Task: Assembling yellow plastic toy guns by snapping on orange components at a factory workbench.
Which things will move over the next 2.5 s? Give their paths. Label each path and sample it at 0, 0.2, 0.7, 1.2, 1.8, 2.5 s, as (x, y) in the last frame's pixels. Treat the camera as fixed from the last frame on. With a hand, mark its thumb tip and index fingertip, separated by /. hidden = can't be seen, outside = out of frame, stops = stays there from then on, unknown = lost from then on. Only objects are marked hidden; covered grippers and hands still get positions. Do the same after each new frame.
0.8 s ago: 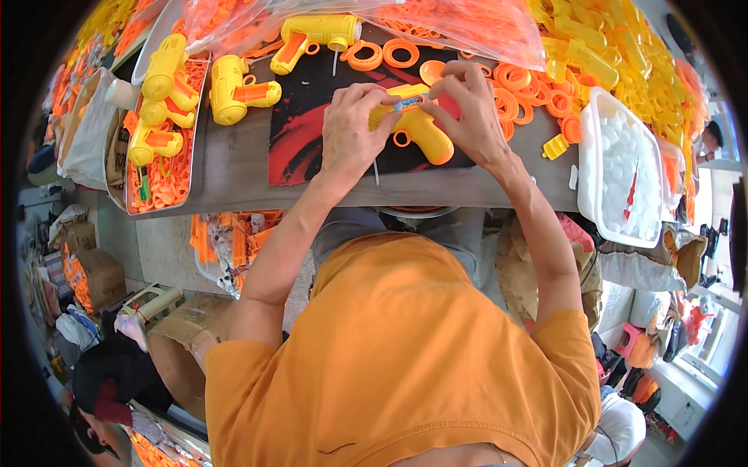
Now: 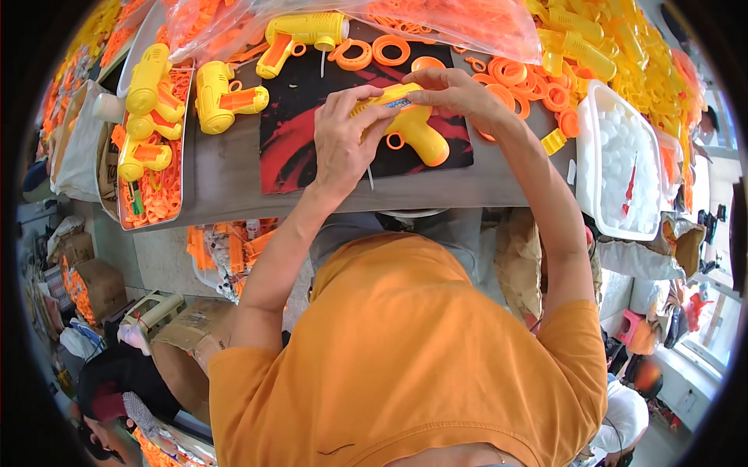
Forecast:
yellow toy gun with orange caps: (408, 117) (408, 120) (505, 207) (543, 257) hidden hidden
yellow toy gun with white end and tube: (302, 33) (302, 33) (302, 33) (302, 33) (309, 32) (283, 88)
orange plastic ring: (353, 55) (353, 55) (353, 55) (353, 55) (353, 55) (418, 113)
small blue sticker: (397, 103) (395, 105) (498, 231) hidden hidden hidden
left hand: (392, 121)/(394, 109) (391, 123)/(394, 113) (487, 240)/(503, 168) (452, 161)/(464, 130) (307, 37)/(327, 5) (313, 101)/(284, 57)
right hand: (410, 94)/(406, 85) (406, 98)/(403, 85) (513, 235)/(519, 184) (545, 264)/(550, 243) (475, 172)/(476, 165) (409, 133)/(420, 115)

